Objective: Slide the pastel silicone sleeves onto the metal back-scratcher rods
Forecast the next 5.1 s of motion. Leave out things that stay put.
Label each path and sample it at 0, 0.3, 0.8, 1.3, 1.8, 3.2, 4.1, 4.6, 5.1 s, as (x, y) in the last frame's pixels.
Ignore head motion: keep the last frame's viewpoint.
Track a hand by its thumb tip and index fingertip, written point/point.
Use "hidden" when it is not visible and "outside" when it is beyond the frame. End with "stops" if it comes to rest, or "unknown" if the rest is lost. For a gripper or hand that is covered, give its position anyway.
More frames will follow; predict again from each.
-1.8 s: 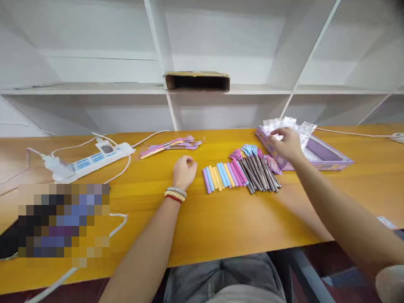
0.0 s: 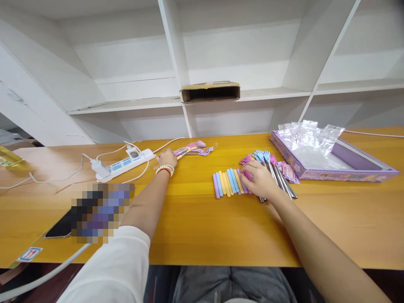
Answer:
metal back-scratcher rod with pink claw: (191, 147) (182, 127) (202, 156) (215, 160) (207, 162) (194, 162) (202, 166) (222, 155) (235, 133)
pink silicone sleeve: (177, 153) (175, 141) (205, 174) (220, 184) (217, 186) (218, 177) (228, 176) (245, 164) (246, 158)
clear plastic bag with pink label: (187, 149) (179, 132) (204, 166) (218, 170) (213, 171) (199, 164) (190, 163) (178, 161) (196, 202)
left hand: (174, 155)/(174, 154) (174, 144)/(174, 143) (208, 162)/(205, 166) (229, 173)/(221, 178) (223, 170)/(220, 178) (213, 163)/(212, 170) (185, 155)/(189, 158) (165, 161)/(166, 161) (205, 178)/(199, 176)
right hand: (242, 174)/(241, 175) (241, 174)/(240, 176) (231, 183)/(230, 183) (222, 193)/(223, 170) (227, 189)/(226, 168) (232, 182)/(233, 183) (236, 176)/(237, 176) (255, 158)/(258, 164) (258, 154)/(250, 162)

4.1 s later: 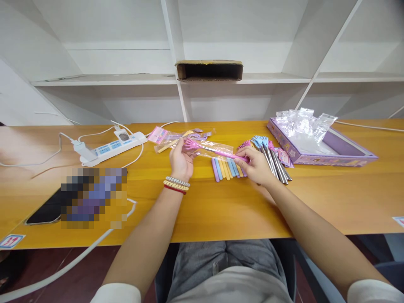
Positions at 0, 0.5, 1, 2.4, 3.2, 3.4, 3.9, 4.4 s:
metal back-scratcher rod with pink claw: (203, 147) (223, 138) (239, 114) (219, 150) (236, 159) (236, 156) (255, 142) (258, 144)
pink silicone sleeve: (232, 157) (249, 145) (252, 138) (204, 158) (216, 169) (213, 163) (170, 145) (170, 144)
clear plastic bag with pink label: (189, 145) (174, 145) (193, 186) (200, 176) stops
left hand: (183, 137)/(187, 141) (159, 144)/(160, 144) (202, 163)/(197, 161) (214, 155)/(216, 154) (228, 167)/(231, 164) (220, 162)/(220, 165) (179, 147)/(183, 145) (176, 145)/(176, 142)
right hand: (236, 159)/(237, 160) (256, 142)/(257, 149) (259, 137)/(250, 145) (233, 158)/(234, 159) (235, 157)/(234, 167) (248, 147)/(243, 155) (318, 131)/(310, 140) unknown

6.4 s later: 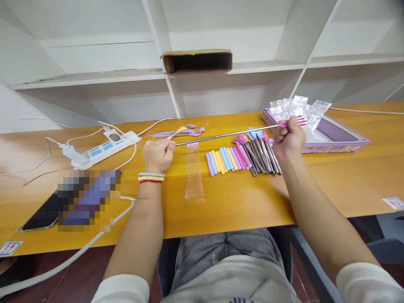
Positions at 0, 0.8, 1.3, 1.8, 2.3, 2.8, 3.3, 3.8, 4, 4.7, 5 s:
metal back-scratcher rod with pink claw: (239, 132) (243, 141) (243, 138) (237, 145) (244, 146) (248, 157) (243, 163) (242, 166) (242, 166) (241, 167) (239, 169)
pink silicone sleeve: (165, 146) (186, 147) (200, 148) (211, 153) (218, 156) (220, 157) (219, 166) (216, 169) stops
right hand: (292, 112)/(282, 125) (343, 127)/(327, 132) (263, 125)/(253, 133) (245, 136)/(236, 142) (232, 147)/(230, 150) (225, 153)/(232, 164) (220, 162)/(231, 174) (222, 164)/(233, 172) (222, 164)/(233, 172) (220, 163)/(226, 177) (219, 165)/(225, 179)

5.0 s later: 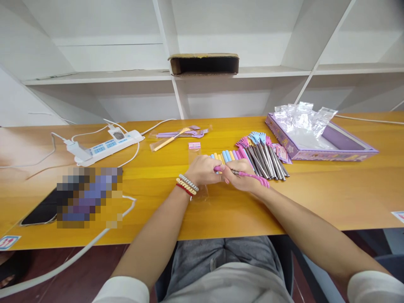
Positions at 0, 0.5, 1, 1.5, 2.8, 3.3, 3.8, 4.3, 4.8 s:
metal back-scratcher rod with pink claw: (242, 173) (248, 166) (252, 167) (252, 169) (254, 169) (258, 166) (257, 174) (264, 186) (266, 185)
left hand: (229, 177)/(215, 176) (236, 173)/(228, 171) (238, 171)/(221, 172) (239, 175)/(222, 171) (234, 174)/(216, 175) (236, 175)/(226, 172) (236, 179)/(218, 176) (232, 182)/(215, 176) (225, 171)/(214, 172)
right hand: (222, 168)/(228, 183) (223, 164)/(237, 173) (228, 159)/(237, 176) (226, 163)/(237, 177) (228, 163)/(242, 175) (222, 167)/(238, 172) (223, 167)/(237, 177) (225, 174)/(242, 179) (228, 173)/(244, 178)

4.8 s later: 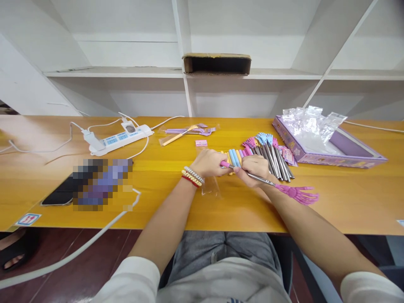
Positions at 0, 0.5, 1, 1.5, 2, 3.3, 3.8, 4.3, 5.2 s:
metal back-scratcher rod with pink claw: (271, 183) (256, 164) (244, 149) (231, 151) (243, 135) (257, 154) (257, 155) hidden hidden
pink silicone sleeve: (223, 164) (188, 142) (203, 147) (205, 147) (196, 147) (214, 160) (216, 157) (227, 158) (244, 154)
left hand: (231, 168)/(220, 168) (194, 140)/(190, 149) (205, 139)/(211, 145) (217, 146)/(215, 146) (194, 130)/(203, 137) (218, 148)/(213, 143) (223, 153)/(218, 147) (233, 154)/(225, 150) (227, 161)/(225, 157)

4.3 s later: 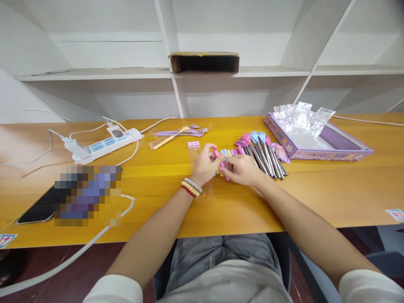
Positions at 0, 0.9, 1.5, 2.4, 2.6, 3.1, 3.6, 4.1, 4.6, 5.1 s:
pink silicone sleeve: (219, 159) (237, 154) (237, 155) (236, 155) (236, 155) (239, 157) stops
left hand: (225, 155)/(218, 151) (220, 162)/(218, 158) (221, 163)/(218, 160) (221, 164)/(219, 161) (221, 164)/(219, 161) (220, 162)/(218, 159) (217, 159)/(218, 160) (219, 161)/(218, 160) (210, 154)/(210, 153) (194, 154)/(186, 161)
right hand: (223, 169)/(227, 170) (236, 157)/(242, 158) (238, 156)/(242, 157) (236, 157)/(241, 158) (236, 157)/(240, 157) (241, 157)/(242, 159) (242, 153)/(244, 157) (241, 153)/(244, 157) (257, 140)/(262, 148) (245, 146)/(253, 156)

